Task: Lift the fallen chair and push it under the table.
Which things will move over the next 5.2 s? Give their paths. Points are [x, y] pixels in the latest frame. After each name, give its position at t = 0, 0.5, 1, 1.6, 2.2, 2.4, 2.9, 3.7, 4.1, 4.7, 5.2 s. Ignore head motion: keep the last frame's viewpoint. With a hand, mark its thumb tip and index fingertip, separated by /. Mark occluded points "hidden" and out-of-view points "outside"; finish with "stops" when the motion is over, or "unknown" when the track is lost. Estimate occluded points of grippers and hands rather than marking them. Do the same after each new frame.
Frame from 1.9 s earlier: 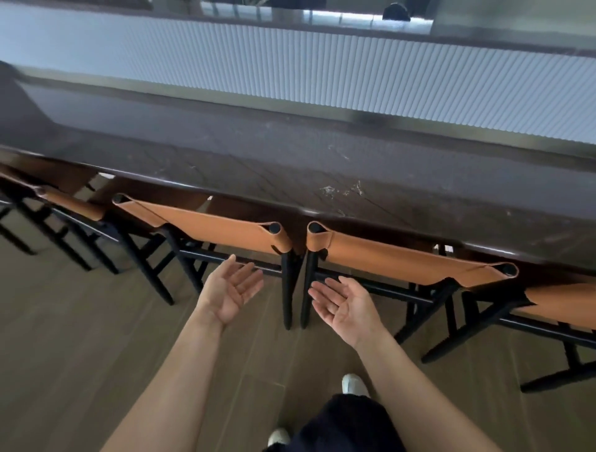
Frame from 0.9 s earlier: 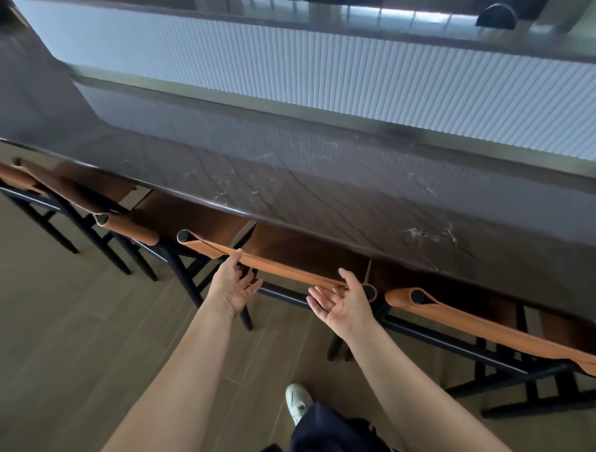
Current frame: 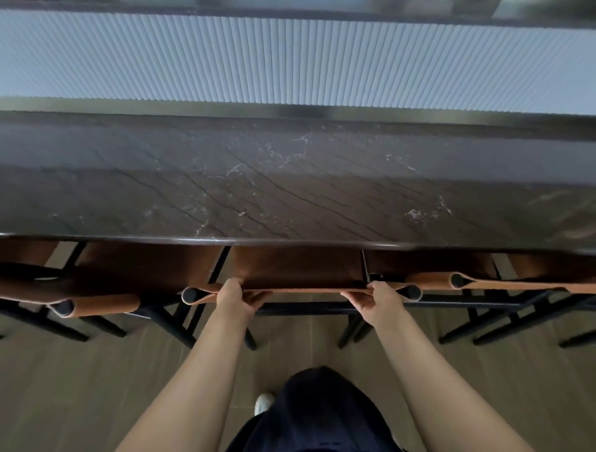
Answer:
tan leather chair with black frame: [298, 287] [298, 291] [280, 301] [285, 296] [298, 292] stops
tan leather chair with black frame: [98, 294] [98, 294] [98, 294] [98, 294] [98, 294] [98, 294] [98, 294] [82, 290] [92, 292] [102, 295] [84, 292]
left hand: [246, 282]/[247, 282] [246, 297]/[243, 287] [216, 309]/[210, 301] [221, 294]/[216, 290] [162, 313]/[167, 305] [113, 321]/[124, 317] outside/[4, 306] outside outside outside outside
right hand: [362, 286]/[361, 282] [357, 292]/[362, 282] [327, 311]/[332, 299] [333, 293]/[335, 294] [231, 295]/[221, 317] [187, 308]/[178, 329] [75, 323]/[88, 335] [72, 289]/[71, 295] [76, 290]/[81, 290] [78, 293]/[86, 289] [40, 285]/[47, 280]

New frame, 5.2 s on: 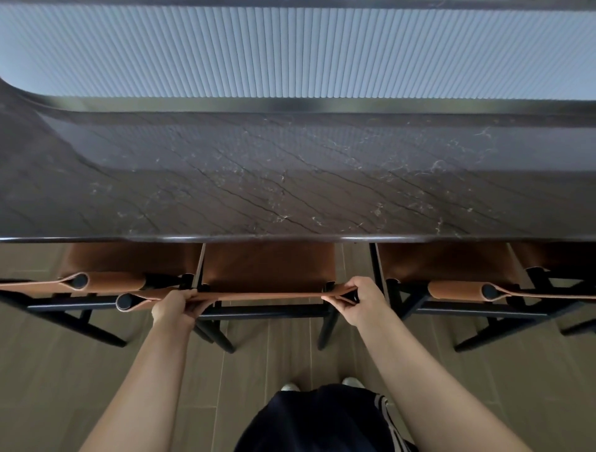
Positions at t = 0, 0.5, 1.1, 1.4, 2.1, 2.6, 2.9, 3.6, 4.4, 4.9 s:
tan leather chair with black frame: [470, 291] [470, 291] [470, 291] [470, 291] [472, 287] [468, 289] [463, 294] [455, 291] [465, 274] [472, 273]
left hand: [198, 294]/[194, 288] [220, 285]/[218, 289] [369, 289]/[363, 290] [437, 283]/[410, 290] [506, 277]/[488, 281] [511, 293]/[491, 286] [501, 298]/[483, 292] [477, 290]/[471, 284] [479, 271]/[477, 265] [486, 258]/[488, 260]
right hand: [340, 287]/[342, 281] [359, 282]/[352, 288] [492, 309]/[473, 317] [550, 318]/[525, 322] outside outside outside/[592, 285] [582, 292]/[586, 280] [582, 268]/[584, 257] outside/[593, 268]

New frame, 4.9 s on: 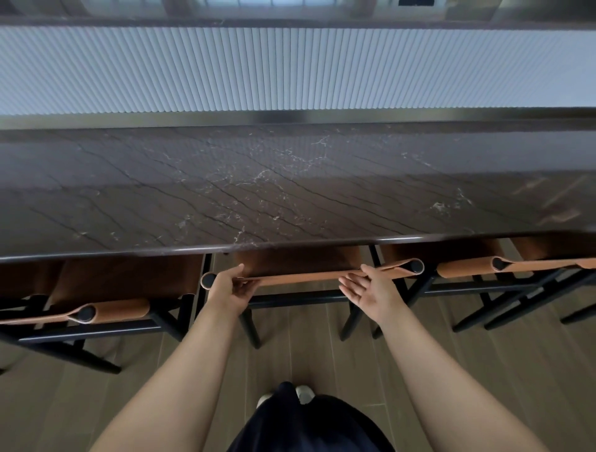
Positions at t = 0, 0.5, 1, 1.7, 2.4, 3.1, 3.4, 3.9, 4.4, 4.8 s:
tan leather chair with black frame: [93, 312] [93, 312] [93, 312] [93, 312] [93, 312] [93, 312] [93, 312] [84, 313] [80, 303] [77, 292]
left hand: [246, 267]/[246, 269] [249, 269]/[250, 272] [236, 331]/[249, 320] outside outside outside outside outside outside outside
right hand: [357, 269]/[353, 271] [370, 291]/[362, 291] [358, 318]/[343, 310] [186, 424]/[173, 416] [54, 356]/[54, 356] [39, 316]/[62, 319] [47, 309]/[61, 314] [60, 323]/[81, 307] [67, 303]/[80, 293] [67, 287]/[80, 278]

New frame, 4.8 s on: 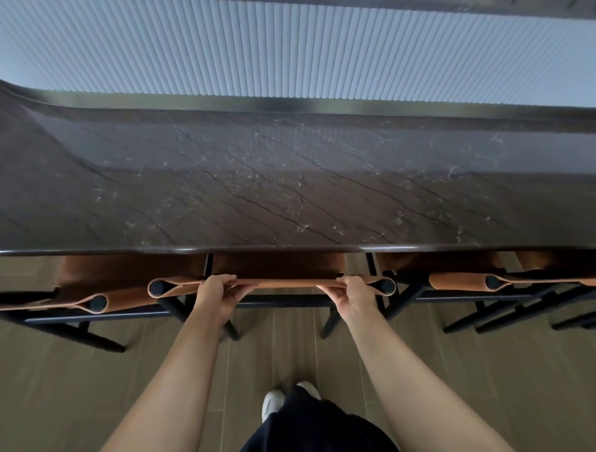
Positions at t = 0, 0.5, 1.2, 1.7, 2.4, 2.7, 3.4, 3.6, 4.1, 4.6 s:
tan leather chair with black frame: [98, 297] [98, 297] [98, 297] [98, 297] [98, 297] [98, 297] [98, 297] [98, 297] [82, 296] [68, 303]
left hand: [238, 279]/[234, 272] [244, 278]/[240, 272] [237, 281]/[235, 284] [176, 339]/[177, 327] outside outside outside outside outside outside
right hand: [332, 283]/[339, 274] [338, 280]/[344, 273] [348, 278]/[341, 282] [304, 311]/[287, 307] [103, 447]/[84, 444] [51, 393]/[40, 392] [37, 301]/[63, 304] [45, 294]/[57, 300] [66, 295]/[76, 290] [42, 307]/[55, 293]

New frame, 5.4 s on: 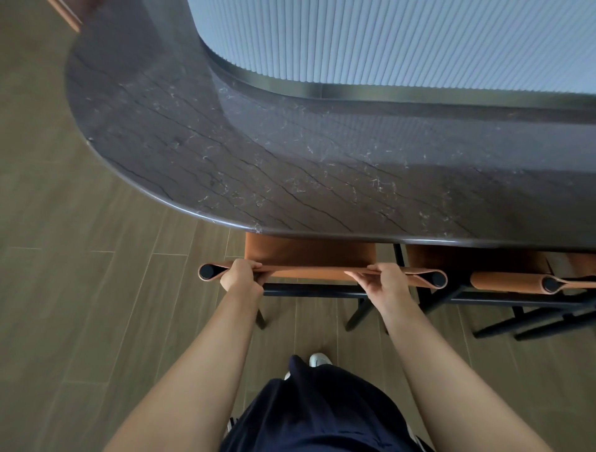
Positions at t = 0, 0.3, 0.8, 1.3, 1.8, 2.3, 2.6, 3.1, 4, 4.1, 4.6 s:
left hand: [261, 271]/[256, 261] [255, 267]/[252, 260] [267, 270]/[257, 270] [276, 330]/[266, 314] [106, 421]/[112, 398] outside outside outside outside outside outside
right hand: [365, 270]/[370, 259] [361, 269]/[364, 262] [379, 272]/[375, 274] [409, 295]/[387, 293] [264, 334]/[250, 326] outside outside outside outside outside outside

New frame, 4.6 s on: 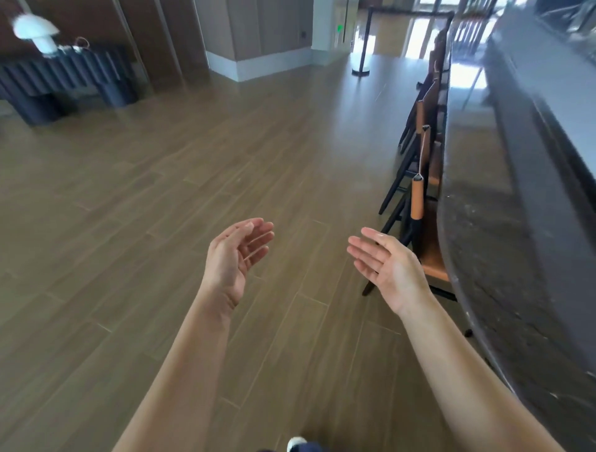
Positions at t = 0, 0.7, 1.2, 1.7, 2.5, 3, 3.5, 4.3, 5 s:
tan leather chair with black frame: [421, 205] [421, 205] [421, 205] [421, 205] [421, 205] [420, 182] [417, 179] [423, 165] [419, 148]
left hand: [250, 227]/[262, 222] [307, 136]/[312, 136] [340, 121]/[346, 122] [377, 104]/[383, 105] [420, 123]/[420, 131] [430, 141]/[428, 148] [420, 144]/[423, 147] [428, 139]/[431, 144] [432, 118]/[428, 133]
right hand: [375, 234]/[362, 230] [373, 148]/[368, 147] [387, 135]/[385, 136] [407, 126]/[403, 128] [422, 146]/[419, 160] [422, 170]/[421, 171] [423, 170]/[424, 178] [426, 162]/[433, 168] [428, 151]/[427, 155]

